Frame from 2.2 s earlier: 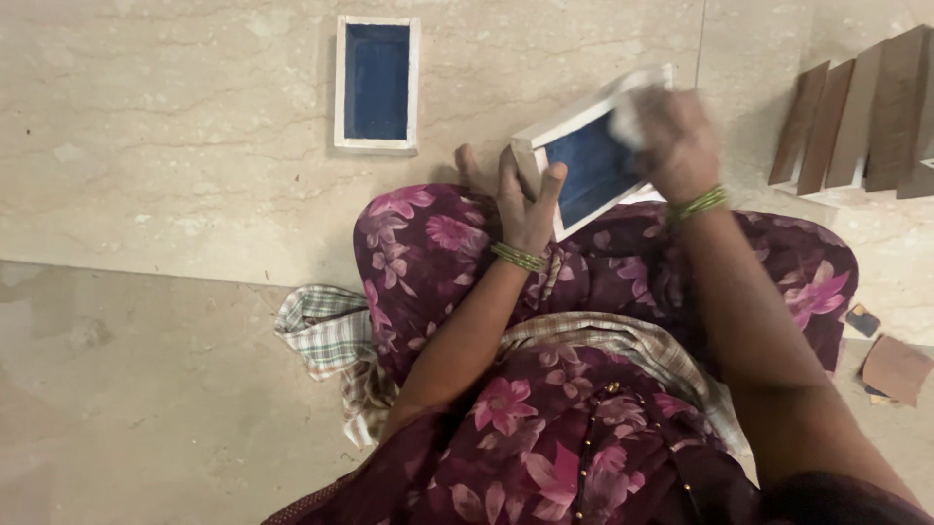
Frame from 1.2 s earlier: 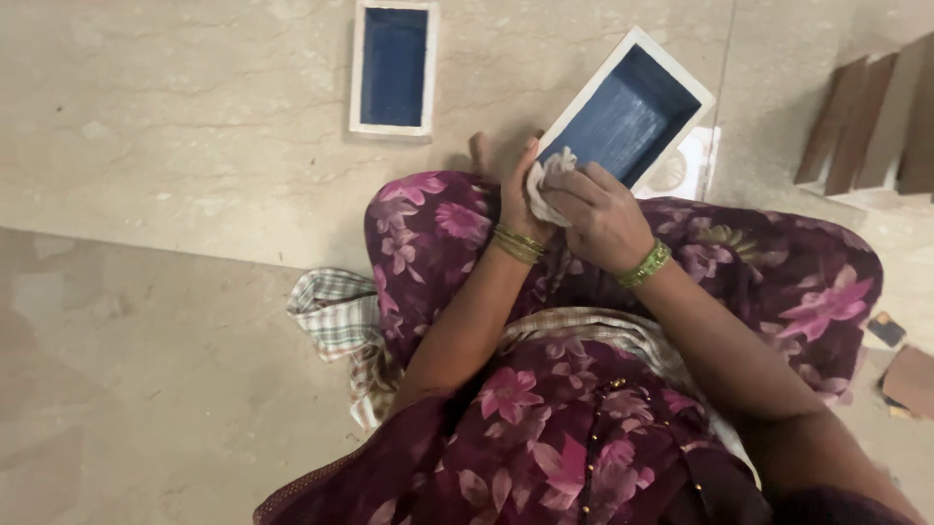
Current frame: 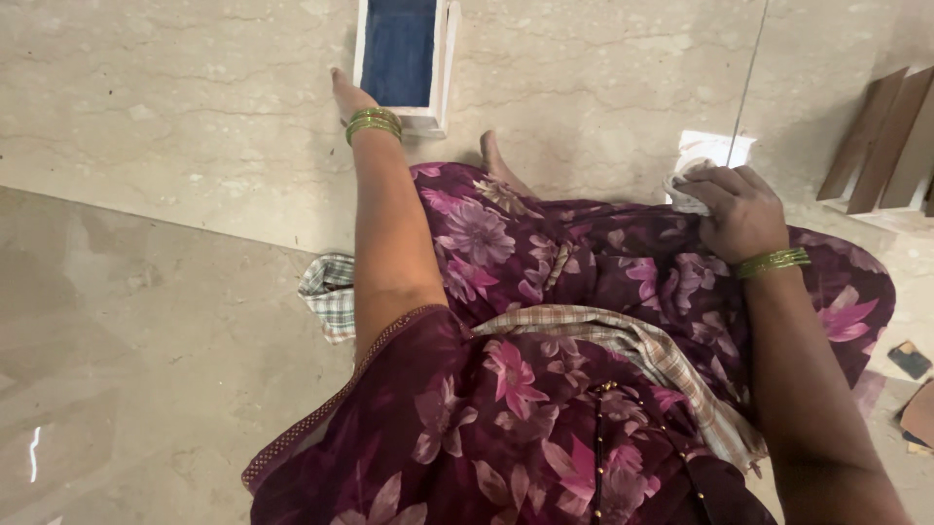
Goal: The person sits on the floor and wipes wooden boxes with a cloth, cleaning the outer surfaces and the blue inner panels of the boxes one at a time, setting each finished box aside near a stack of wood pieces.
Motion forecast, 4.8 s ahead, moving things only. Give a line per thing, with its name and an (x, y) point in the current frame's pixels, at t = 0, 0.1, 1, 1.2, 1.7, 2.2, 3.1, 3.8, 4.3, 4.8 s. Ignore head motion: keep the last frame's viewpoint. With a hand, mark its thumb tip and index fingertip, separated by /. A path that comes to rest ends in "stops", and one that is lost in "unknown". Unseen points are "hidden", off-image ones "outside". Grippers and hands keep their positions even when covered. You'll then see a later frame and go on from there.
wooden box with blue inside: hidden hidden hidden hidden hidden hidden hidden (746, 74) (636, 157) (616, 132)
small white wiping cloth: (690, 187) (690, 187) (686, 198) (687, 199) (685, 198) (684, 198) hidden (835, 99) (718, 70) (569, 171)
left hand: (327, 65)/(352, 96) (330, 62)/(357, 85) (440, 93)/(431, 85) (446, 103)/(433, 89) (439, 94)/(429, 84) (440, 100)/(433, 90) (476, 90)/(465, 61) (585, 140)/(595, 50) (601, 195)/(571, 175) (586, 188)/(565, 161)
right hand: (712, 209)/(682, 185) (710, 210)/(682, 185) (709, 215)/(681, 191) (710, 215)/(680, 192) (709, 217)/(680, 193) (709, 215)/(680, 192) outside (816, 115)/(813, 99) (689, 78)/(695, 79) (595, 181)/(577, 162)

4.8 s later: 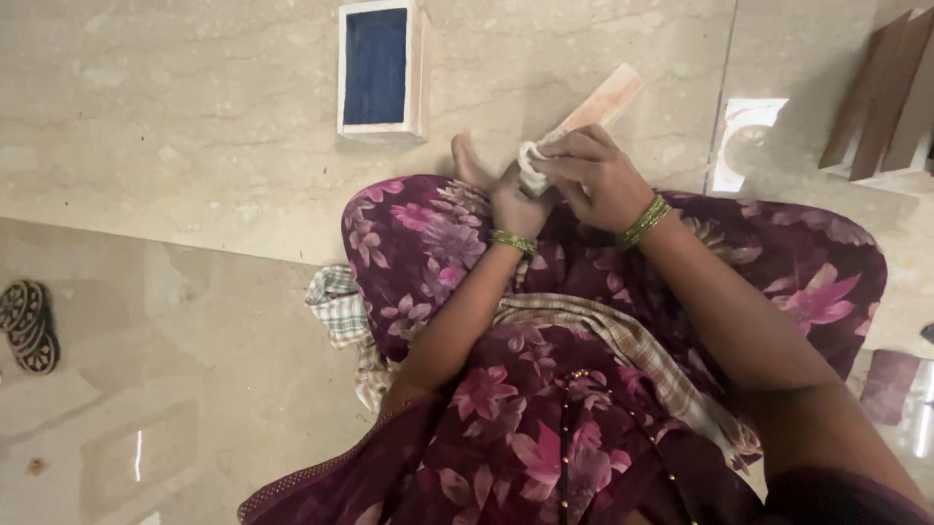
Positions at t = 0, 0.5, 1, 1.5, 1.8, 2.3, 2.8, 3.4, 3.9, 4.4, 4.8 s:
wooden box with blue inside: (588, 120) (594, 133) (596, 138) (597, 139) (597, 140) (577, 141) (581, 138) (594, 137) (611, 121) (600, 122) (604, 121)
small white wiping cloth: (534, 165) (561, 146) (609, 109) (639, 85) (642, 93) (630, 107) (631, 111) (667, 106) (671, 91) (540, 155) (580, 123)
left hand: (564, 179)/(542, 154) (571, 188)/(551, 165) (575, 191)/(556, 172) (574, 186)/(546, 164) (573, 184)/(543, 148) (554, 168)/(524, 124) (557, 168)/(557, 143) (562, 171)/(557, 141) (573, 170)/(561, 131) (575, 168)/(558, 141) (576, 168)/(560, 139)
right hand: (563, 172)/(539, 155) (590, 155)/(578, 166) (629, 133)/(609, 133) (656, 108)/(640, 89) (657, 113)/(647, 94) (642, 128)/(632, 111) (639, 133)/(631, 116) (687, 110)/(679, 96) (680, 96)/(678, 82) (567, 169)/(551, 168) (592, 144)/(573, 135)

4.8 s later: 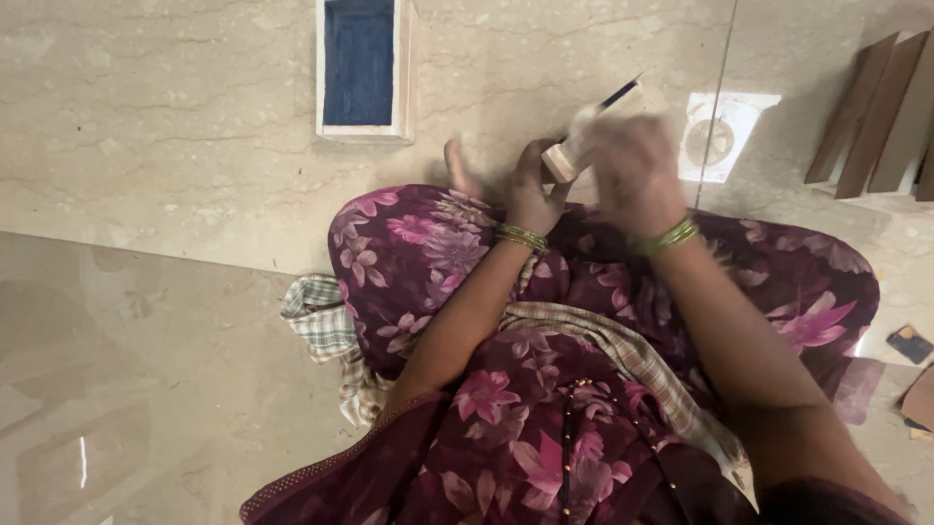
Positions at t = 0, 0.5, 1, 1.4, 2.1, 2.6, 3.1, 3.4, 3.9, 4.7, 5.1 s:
wooden box with blue inside: (600, 124) (605, 126) (598, 132) (609, 129) (597, 137) (590, 137) (597, 133) (566, 126) (578, 143) (553, 124) (562, 124)
small white wiping cloth: (587, 131) (646, 85) (621, 107) (658, 133) (617, 148) (644, 96) (655, 94) (580, 137) (621, 120) (535, 176) (624, 140)
left hand: (570, 171)/(554, 141) (570, 166)/(556, 137) (574, 171)/(553, 138) (570, 170)/(553, 136) (579, 178)/(550, 136) (574, 171)/(535, 140) (580, 168)/(539, 140) (526, 135)/(515, 122) (521, 134)/(525, 129) (483, 132)/(463, 129) (517, 133)/(489, 127)
right hand: (598, 154)/(580, 144) (660, 101)/(642, 87) (645, 125)/(624, 115) (677, 100)/(666, 93) (604, 154)/(594, 142) (650, 113)/(637, 101) (672, 111)/(654, 94) (608, 146)/(589, 125) (617, 130)/(615, 97) (573, 195)/(545, 184) (637, 148)/(628, 121)

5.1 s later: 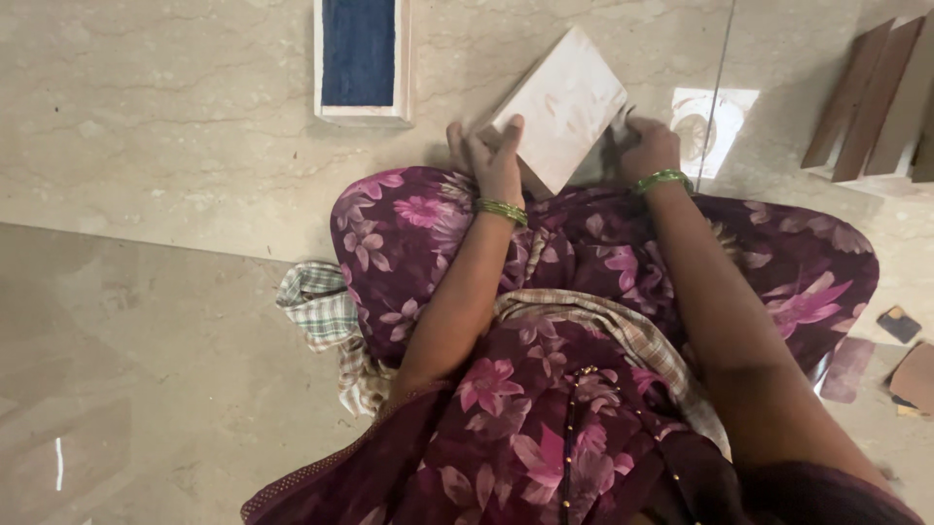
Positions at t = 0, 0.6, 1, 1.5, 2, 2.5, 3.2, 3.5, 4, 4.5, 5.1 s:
wooden box with blue inside: (560, 111) (601, 119) (592, 124) (580, 122) (572, 119) (604, 134) (615, 123) (617, 127) (617, 123) (603, 126) (588, 90)
small white wiping cloth: (622, 128) (651, 78) (632, 86) (652, 101) (637, 123) (594, 89) (571, 149) (578, 119) (569, 133) (673, 99) (697, 66)
left hand: (517, 119)/(487, 113) (574, 161)/(557, 124) (561, 161)/(548, 126) (531, 136)/(488, 124) (537, 144)/(505, 106) (573, 162)/(549, 104) (582, 166)/(550, 104) (578, 170)/(552, 107) (579, 164)/(550, 105) (563, 157)/(536, 107) (505, 127)/(496, 112)
right hand: (635, 136)/(626, 109) (667, 107)/(651, 74) (653, 116)/(634, 92) (669, 114)/(658, 99) (645, 134)/(640, 122) (617, 114)/(601, 94) (599, 149)/(577, 153) (598, 142)/(582, 125) (587, 159)/(580, 152) (679, 105)/(681, 111) (705, 86)/(694, 81)

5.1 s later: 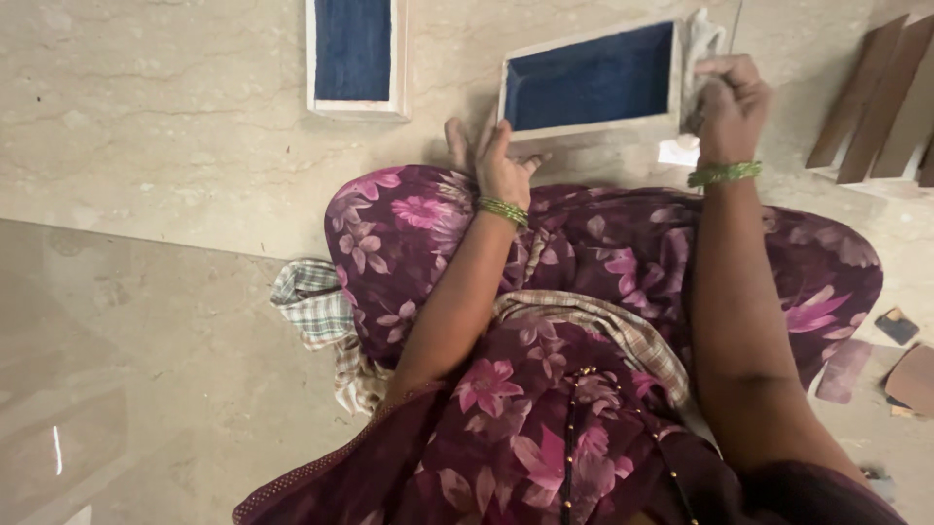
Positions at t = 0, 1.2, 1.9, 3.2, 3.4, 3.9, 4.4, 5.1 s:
wooden box with blue inside: (590, 85) (568, 76) (616, 116) (612, 121) (616, 124) (585, 115) (377, 36) (341, 36)
small white wiping cloth: (702, 61) (658, 64) (629, 105) (599, 103) (630, 116) (612, 104) (648, 67) (618, 82)
left hand: (504, 122)/(494, 105) (485, 125)/(463, 111) (558, 134)/(543, 93) (570, 140)/(556, 100) (567, 140)/(554, 101) (539, 124)/(520, 93) (396, 83)/(365, 99) (357, 72)/(335, 105)
right hand: (709, 82)/(699, 77) (669, 91)/(665, 85) (623, 125)/(618, 107) (603, 142)/(608, 117) (626, 139)/(638, 139) (617, 124)/(636, 124) (645, 90)/(650, 64) (619, 109)/(623, 93)

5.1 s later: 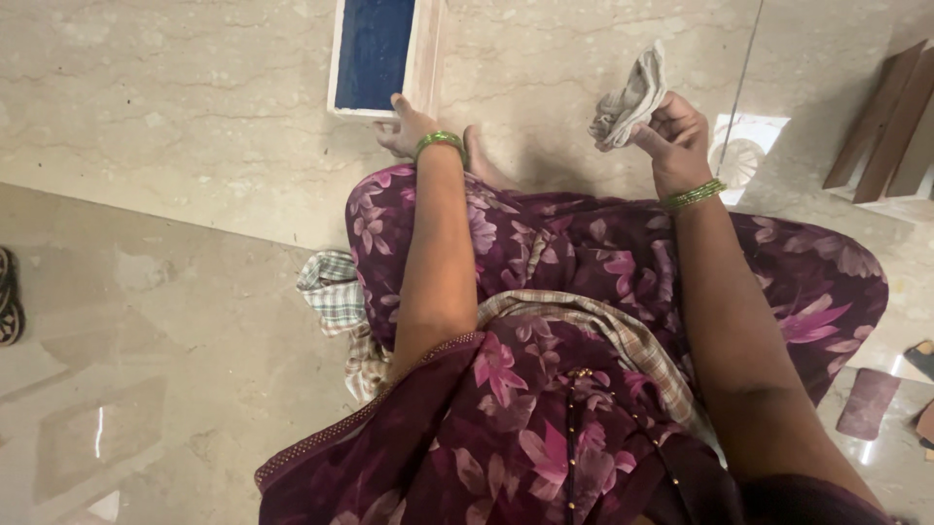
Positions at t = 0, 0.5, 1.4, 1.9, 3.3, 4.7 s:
wooden box with red inside: hidden hidden outside (632, 171) (618, 142) (622, 131)
small white wiping cloth: (629, 99) (625, 104) outside (681, 122) (662, 89) (574, 141)
left hand: (391, 88)/(371, 118) (398, 86)/(370, 111) (582, 183)/(549, 125) (582, 191)/(558, 159) (591, 189)/(563, 163) (586, 187)/(566, 165)
right hand: (630, 125)/(633, 110) (637, 124)/(644, 108) outside (694, 132)/(689, 127) (682, 112)/(661, 84) (622, 146)/(600, 139)

